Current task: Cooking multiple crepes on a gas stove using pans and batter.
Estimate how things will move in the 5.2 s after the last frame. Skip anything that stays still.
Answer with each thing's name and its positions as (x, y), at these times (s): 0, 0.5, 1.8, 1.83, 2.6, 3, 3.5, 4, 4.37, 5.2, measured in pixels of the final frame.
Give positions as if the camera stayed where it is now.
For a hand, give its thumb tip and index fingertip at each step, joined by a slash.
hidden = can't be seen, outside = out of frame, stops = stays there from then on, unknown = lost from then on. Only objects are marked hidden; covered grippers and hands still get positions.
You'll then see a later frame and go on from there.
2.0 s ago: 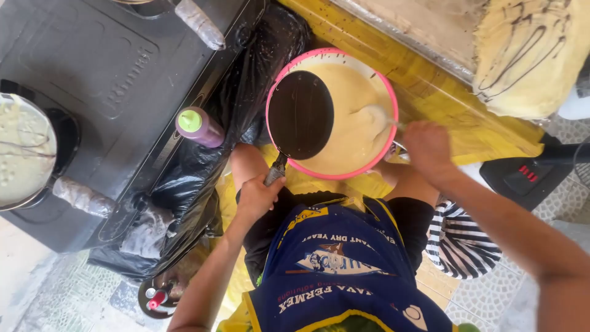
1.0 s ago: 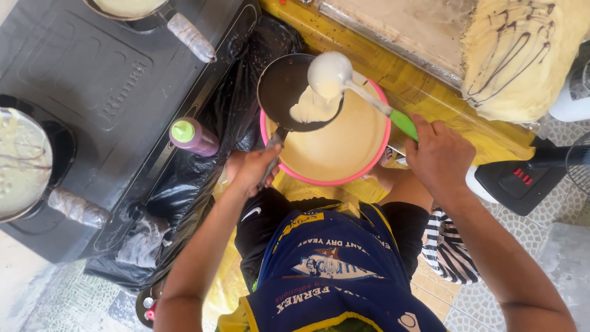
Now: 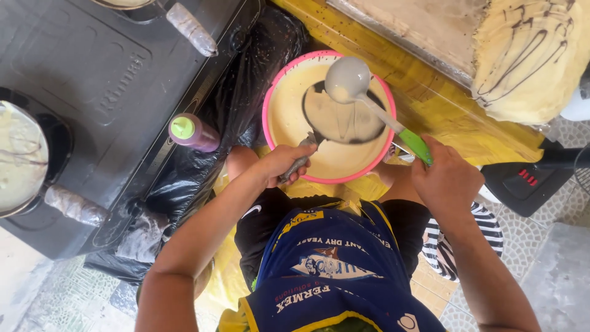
black crepe pan with wrapped handle: (344, 114) (365, 109) (336, 109) (337, 109) (298, 125) outside outside outside stops
black crepe pan with wrapped handle: (127, 4) (127, 4) (127, 4) (127, 4) (127, 4) outside (364, 15) (582, 14) outside (162, 79)
ladle with green handle: (380, 113) (417, 109) (361, 161) (362, 163) (371, 181) stops
left hand: (313, 146)/(306, 165) (317, 173)/(308, 182) (283, 153)/(263, 158) (283, 154)/(263, 159) (297, 179)/(299, 197) (215, 77)/(227, 91) (171, 10)/(196, 23) (221, 98)/(260, 128) (273, 165)/(296, 181) (260, 182)/(254, 186)
right hand: (423, 161)/(427, 139) (447, 167)/(457, 146) (379, 178)/(378, 171) (377, 179)/(377, 172) (199, 27)/(204, 44) outside (418, 116)/(416, 130) (518, 114)/(516, 109) (555, 75)/(588, 45) (269, 144)/(263, 165)

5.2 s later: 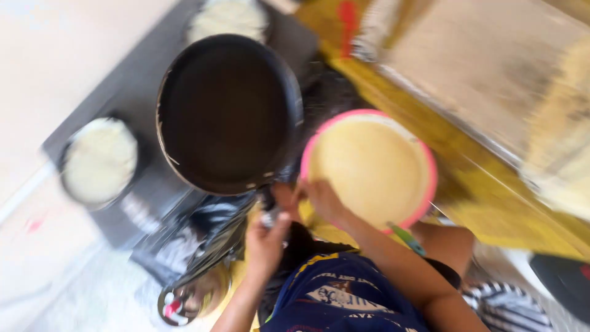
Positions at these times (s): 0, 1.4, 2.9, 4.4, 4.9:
black crepe pan with wrapped handle: (229, 114) (366, 165) (334, 154) (356, 114) (377, 164)
ladle with green handle: (404, 237) (404, 237) (415, 186) (395, 172) (406, 169)
chocolate squeeze bottle with green cap: hidden (422, 209) (241, 156) stops
left hand: (288, 215)/(282, 217) (337, 232)/(334, 238) (303, 210)/(290, 219) (336, 184)/(337, 198) (341, 204)/(329, 215)
right hand: (303, 181)/(293, 198) (407, 226)/(434, 204) (450, 203)/(448, 203) (449, 221)/(446, 200) (438, 217)/(446, 195)

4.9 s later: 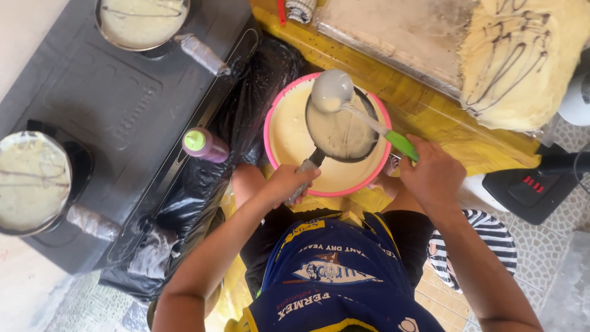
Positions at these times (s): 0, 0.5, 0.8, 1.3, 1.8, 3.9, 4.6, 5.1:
black crepe pan with wrapped handle: (342, 124) (364, 118) (357, 113) (331, 121) (317, 125) (44, 190) stops
black crepe pan with wrapped handle: (29, 183) (29, 183) (29, 183) (29, 183) (29, 183) (494, 68) outside (261, 66)
ladle with green handle: (369, 120) (388, 112) (386, 126) (376, 167) (365, 181) (376, 196) stops
left hand: (317, 171)/(308, 185) (336, 193)/(336, 202) (318, 175)/(318, 189) (288, 172)/(268, 174) (264, 180)/(264, 183) (217, 232)/(249, 240) (274, 211)/(282, 226) (354, 177)/(335, 158)
right hand: (407, 159)/(410, 137) (424, 153)/(426, 129) (417, 160)/(423, 141) (400, 183)/(399, 175) (367, 189)/(375, 186) (488, 162)/(475, 158) (565, 84)/outside (347, 153)/(316, 159)

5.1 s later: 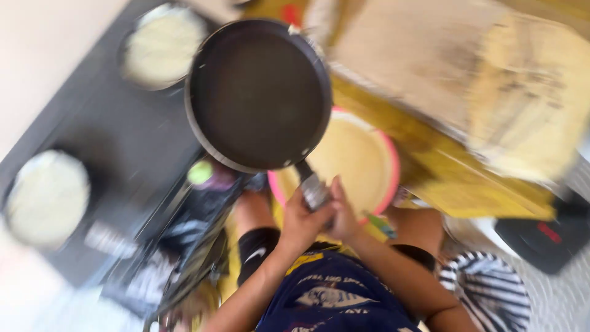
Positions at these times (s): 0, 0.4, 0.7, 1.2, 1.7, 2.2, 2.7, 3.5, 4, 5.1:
black crepe pan with wrapped handle: (259, 96) (110, 206) (199, 180) (328, 183) (282, 164) (123, 176) (306, 168) (446, 228) (290, 167) (312, 164)
ladle with green handle: (378, 224) (378, 224) (378, 224) (378, 224) (378, 224) (378, 224) (378, 224) (378, 224) (362, 224) (356, 190)
chocolate squeeze bottle with green cap: (210, 174) (196, 174) (261, 157) (370, 223) (356, 156) (264, 171) (199, 182) stops
left hand: (341, 209)/(324, 188) (183, 272)/(183, 277) (231, 258)/(228, 265) (310, 247)/(304, 252) (270, 245)/(271, 247) (174, 277)/(174, 274) (281, 260)/(278, 260) (387, 283)/(371, 277) (277, 241)/(264, 252) (284, 204)/(278, 217)
right hand: (339, 182)/(308, 186) (193, 201)/(206, 156) (252, 164)/(275, 129) (365, 240)/(376, 205) (343, 164)/(371, 127) (208, 184)/(208, 161) (368, 168)/(367, 166) (496, 321)/(526, 324) (359, 230)/(374, 220) (405, 222)/(403, 199)

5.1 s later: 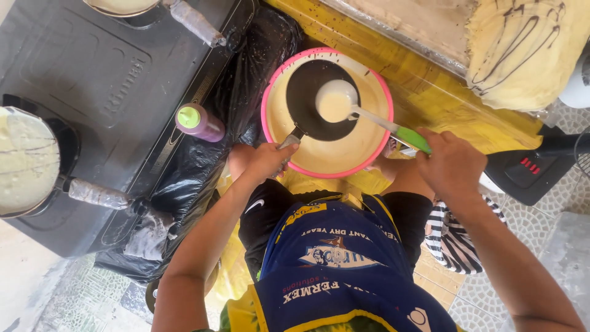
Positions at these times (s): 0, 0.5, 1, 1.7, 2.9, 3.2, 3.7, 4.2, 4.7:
black crepe pan with wrapped handle: (123, 6) (123, 6) (123, 6) (123, 6) (123, 6) (123, 6) (123, 6) outside outside
black crepe pan with wrapped handle: (322, 101) (311, 96) (337, 67) (362, 98) (326, 101) (313, 100) (295, 113) (216, 17) outside
ladle with green handle: (376, 120) (376, 88) (371, 105) (413, 94) (363, 160) (357, 164) (373, 181) stops
left hand: (295, 146)/(288, 160) (283, 153)/(287, 168) (321, 138)/(322, 154) (319, 164)/(311, 173) (277, 146)/(258, 152) (274, 140)/(260, 151) (285, 164)/(283, 156) (249, 114)/(256, 125) (170, 15)/(192, 33)
right hand: (426, 151)/(424, 127) (429, 133)/(427, 107) (432, 147)/(427, 123) (449, 144)/(459, 119) (394, 174)/(391, 169) (370, 174)/(370, 165) (278, 62)/(274, 36) outside (411, 85)/(415, 102)

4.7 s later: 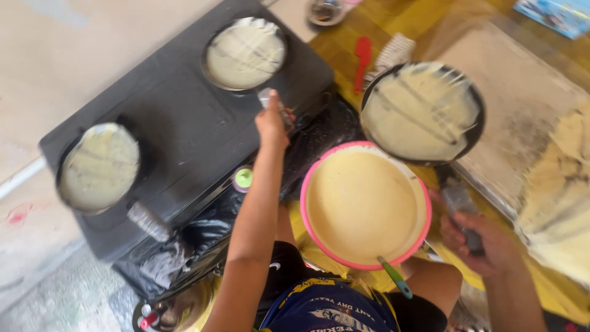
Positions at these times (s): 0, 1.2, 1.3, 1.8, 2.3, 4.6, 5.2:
black crepe pan with wrapped handle: (422, 113) outside outside (285, 134) (182, 195) (305, 132) hidden
black crepe pan with wrapped handle: (244, 53) (258, 62) (258, 62) (258, 62) (258, 62) (258, 62) hidden
chocolate squeeze bottle with green cap: (243, 180) (243, 180) (243, 180) (254, 184) (266, 189) (350, 167) hidden
crepe with chocolate stripes: (419, 113) hidden hidden outside outside outside (555, 194)
left hand: (271, 92)/(281, 106) (343, 244)/(347, 256) (353, 248)/(357, 258) (330, 263)/(324, 241) (212, 292)/(216, 292) (413, 255)/(413, 228) (547, 169)/(541, 165)
right hand: (464, 216)/(464, 232) outside outside (337, 247)/(308, 251) (254, 199)/(275, 173) outside (588, 186)/(589, 182)

